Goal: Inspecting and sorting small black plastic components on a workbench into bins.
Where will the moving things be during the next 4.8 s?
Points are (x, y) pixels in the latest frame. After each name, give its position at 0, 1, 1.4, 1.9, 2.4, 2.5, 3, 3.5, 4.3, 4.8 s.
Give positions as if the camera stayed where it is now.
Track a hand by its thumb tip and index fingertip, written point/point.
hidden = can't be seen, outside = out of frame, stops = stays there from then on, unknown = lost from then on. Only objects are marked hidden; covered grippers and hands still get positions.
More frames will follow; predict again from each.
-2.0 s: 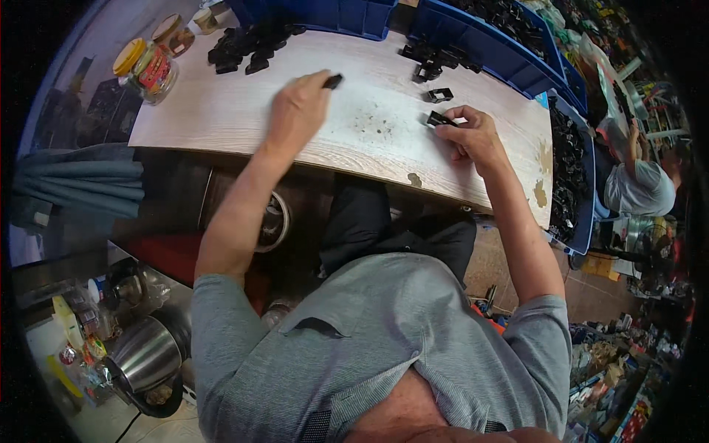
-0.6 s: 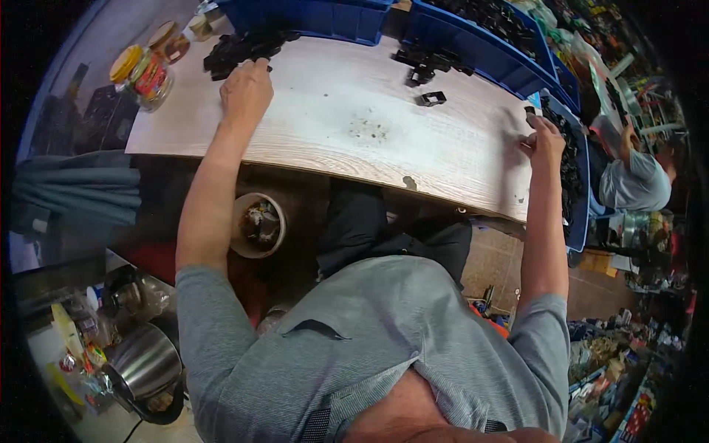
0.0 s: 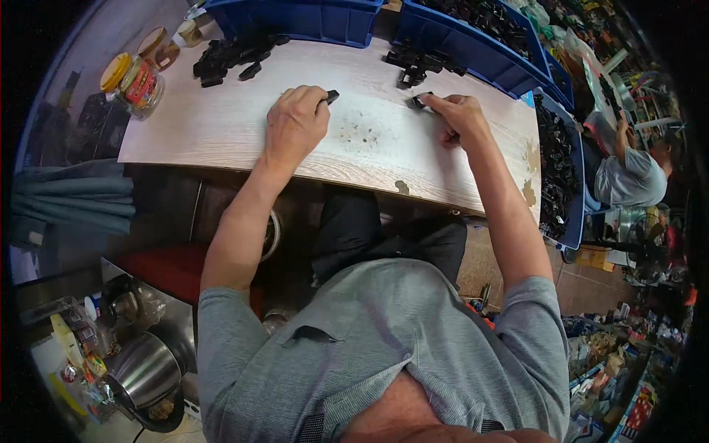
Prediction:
black plastic frame housing: (421, 101) (424, 115) (435, 117) (427, 120) (433, 118) (464, 118) hidden hidden hidden hidden
small black plastic insert: (330, 96) (424, 108) hidden hidden hidden hidden hidden hidden hidden hidden
small black plastic insert: (250, 72) (250, 72) (250, 72) (250, 72) (250, 72) (257, 72) (292, 73) (299, 68) (299, 61) (312, 66)
left hand: (323, 100)/(322, 92) (408, 109)/(419, 102) (415, 122)/(427, 114) (406, 126)/(421, 112) (297, 68)/(291, 57) (272, 67)/(265, 60) (274, 88)/(285, 74) (294, 73)/(291, 70) (290, 67)/(286, 63) (306, 72)/(306, 61)
right hand: (423, 94)/(434, 110) (415, 123)/(420, 115) (419, 124)/(422, 117) (413, 127)/(415, 119) (433, 124)/(440, 121) (465, 120)/(468, 121) (470, 96)/(474, 100) (413, 78)/(424, 84) (435, 91)/(439, 95) (402, 106)/(408, 90)

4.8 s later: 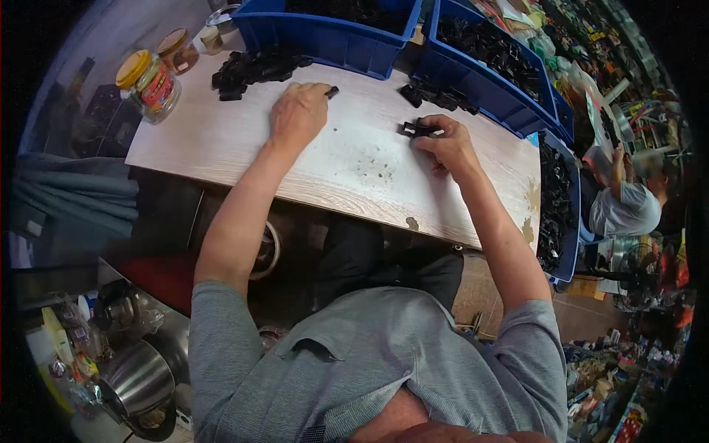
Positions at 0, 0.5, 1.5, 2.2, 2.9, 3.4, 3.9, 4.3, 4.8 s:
small black plastic insert: (331, 92) (393, 122) hidden hidden hidden hidden hidden hidden hidden
black plastic frame housing: (425, 128) (421, 136) (412, 138) (424, 139) hidden hidden hidden hidden hidden
black plastic frame housing: (408, 130) (408, 130) (408, 130) (408, 130) (408, 130) (410, 123) (401, 127) (421, 127) (421, 125)
small black plastic insert: hidden hidden hidden hidden (307, 91) (367, 119) (404, 118) (415, 119) hidden
left hand: (325, 97)/(326, 86) (388, 129)/(391, 116) (381, 125)/(389, 111) (282, 73)/(284, 63) (302, 94)/(299, 87) (361, 125)/(362, 109) (397, 120)/(401, 109) (406, 119)/(411, 110) (413, 126)/(423, 116)
right hand: (415, 141)/(421, 124) (410, 145)/(415, 133) (407, 146)/(411, 133) (431, 146)/(435, 144) (520, 150)/(523, 145) (414, 131)/(419, 109) (414, 131)/(422, 124) stops

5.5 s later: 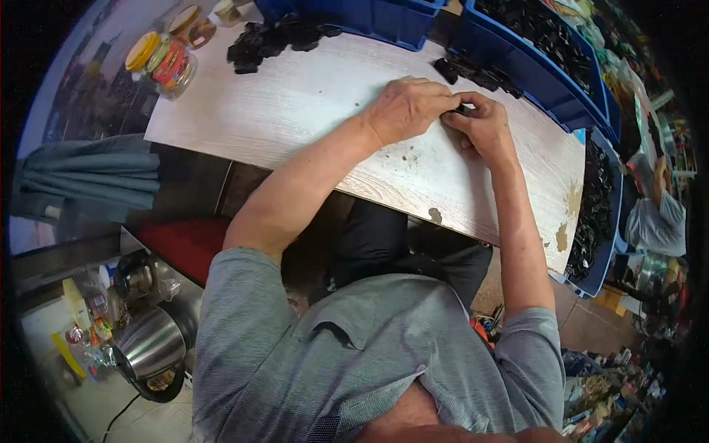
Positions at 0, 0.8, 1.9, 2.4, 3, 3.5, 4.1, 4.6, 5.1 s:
small black plastic insert: hidden hidden (374, 71) (379, 68) (368, 58) (442, 103) hidden hidden hidden
black plastic frame housing: hidden hidden (491, 83) (474, 110) (475, 116) (455, 122) (472, 130) (469, 129) (462, 126)
left hand: (442, 107)/(456, 100) (308, 47)/(311, 37) (364, 77)/(366, 62) (370, 69)/(364, 66) (357, 59)/(353, 59) (426, 104)/(436, 95) (453, 125)/(466, 124) (446, 129)/(462, 122) (309, 38)/(294, 35)
right hand: (445, 115)/(450, 104) (469, 111)/(476, 109) (489, 84)/(496, 80) (480, 116)/(485, 117) (472, 125)/(481, 118) (458, 133)/(466, 125) (457, 134)/(462, 127) (456, 133)/(459, 125) (461, 134)/(467, 128)

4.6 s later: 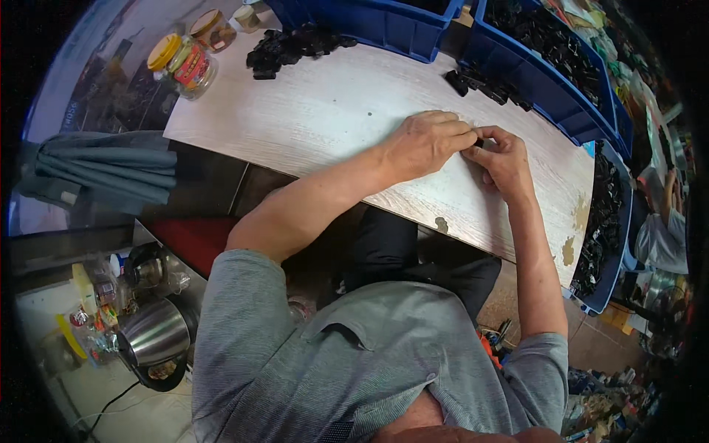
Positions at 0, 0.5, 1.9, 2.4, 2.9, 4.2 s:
black plastic frame housing: (479, 142) (473, 139) (503, 133) (592, 167) hidden hidden
small black plastic insert: hidden hidden (336, 68) (350, 66) (367, 80) (390, 97)
black plastic frame housing: hidden hidden (522, 103) (522, 103) (522, 103) (499, 116)
left hand: (456, 141)/(472, 134) (326, 48)/(311, 44) (332, 69)/(322, 68) (345, 70)/(339, 60) (366, 82)/(360, 77) (385, 104)/(390, 86)
right hand: (466, 146)/(470, 138) (471, 146)/(477, 141) (503, 143)/(509, 144) (598, 163)/(597, 164) (536, 116)/(542, 110) (503, 120)/(507, 128)

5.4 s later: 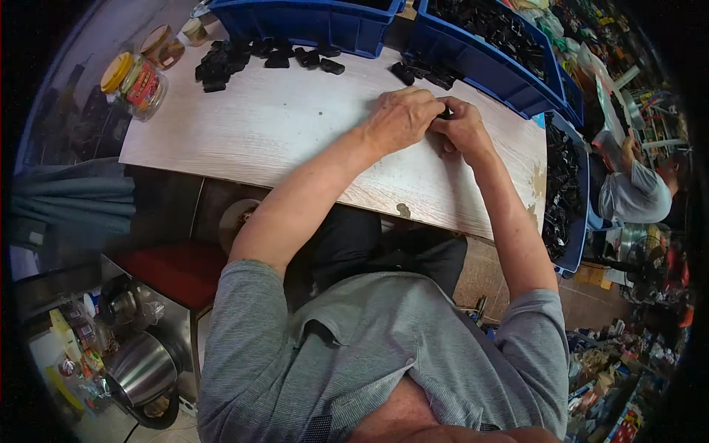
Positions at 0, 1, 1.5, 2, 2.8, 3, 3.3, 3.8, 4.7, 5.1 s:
black plastic frame housing: (444, 113) (442, 111) (444, 112) (444, 112) (531, 120) (548, 163) hidden hidden hidden hidden
small black plastic insert: (331, 66) (331, 66) (331, 66) (331, 66) (332, 79) (333, 87) (332, 87) (336, 87) (445, 122) (445, 123)
black plastic frame housing: hidden hidden hidden (440, 80) (440, 80) (440, 80) (440, 79) (446, 111) (444, 129) (445, 128)
left hand: (429, 113)/(439, 106) (427, 109)/(440, 100) (429, 111)/(441, 102) (421, 114)/(435, 104) (325, 84)/(330, 69) (323, 95)/(326, 74) (319, 93)/(324, 74) (333, 97)/(332, 80) (430, 121)/(443, 114) (428, 124)/(443, 116)
right hand: (426, 120)/(428, 108) (427, 117)/(431, 106) (427, 116)/(429, 105) (424, 117)/(428, 109) (529, 109)/(527, 111) (498, 98)/(499, 99) (452, 75)/(460, 77) (458, 106)/(461, 113) (439, 134)/(443, 123) (438, 135)/(441, 124)

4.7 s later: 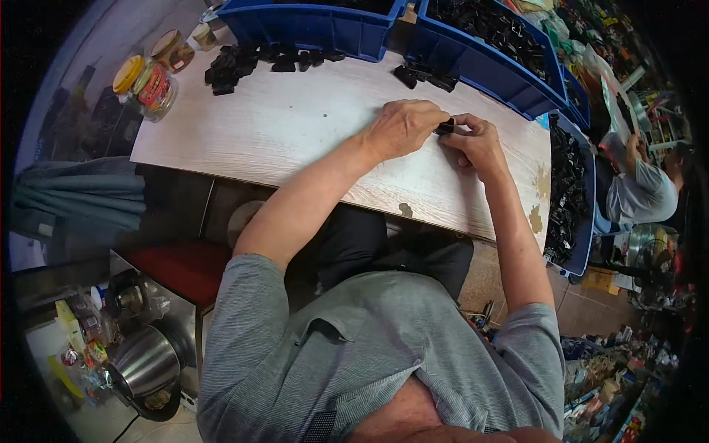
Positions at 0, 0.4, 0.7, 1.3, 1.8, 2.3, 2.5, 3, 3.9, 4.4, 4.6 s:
black plastic frame housing: (445, 130) (445, 129) (444, 131) (451, 128) (446, 124) (478, 123) (514, 131) (526, 140) (546, 157) stops
black plastic frame housing: (404, 76) (404, 76) (404, 76) (404, 76) (404, 76) (404, 76) (424, 91) (427, 112) (421, 116) (428, 124) (435, 126)
small black plastic insert: hidden hidden hidden hidden hidden (340, 70) (340, 70) (340, 70) (367, 87) (430, 116) (434, 121)
left hand: (432, 123)/(445, 116) (430, 126)/(445, 118) (429, 128)/(444, 119) (428, 133)/(441, 122) (329, 64)/(335, 53) (397, 80)/(400, 65) (409, 90)/(415, 82) (393, 76)/(393, 73) (357, 88)/(355, 86) (416, 114)/(425, 104) (419, 119)/(432, 112)
right hand: (442, 135)/(445, 125) (441, 137)/(444, 126) (442, 138)/(444, 130) (438, 138)/(441, 127) (444, 133)/(451, 129) (481, 131)/(484, 134) (514, 138)/(514, 141) (522, 136)/(524, 135) (429, 122)/(435, 124) (426, 131)/(430, 124) (427, 133)/(431, 126)

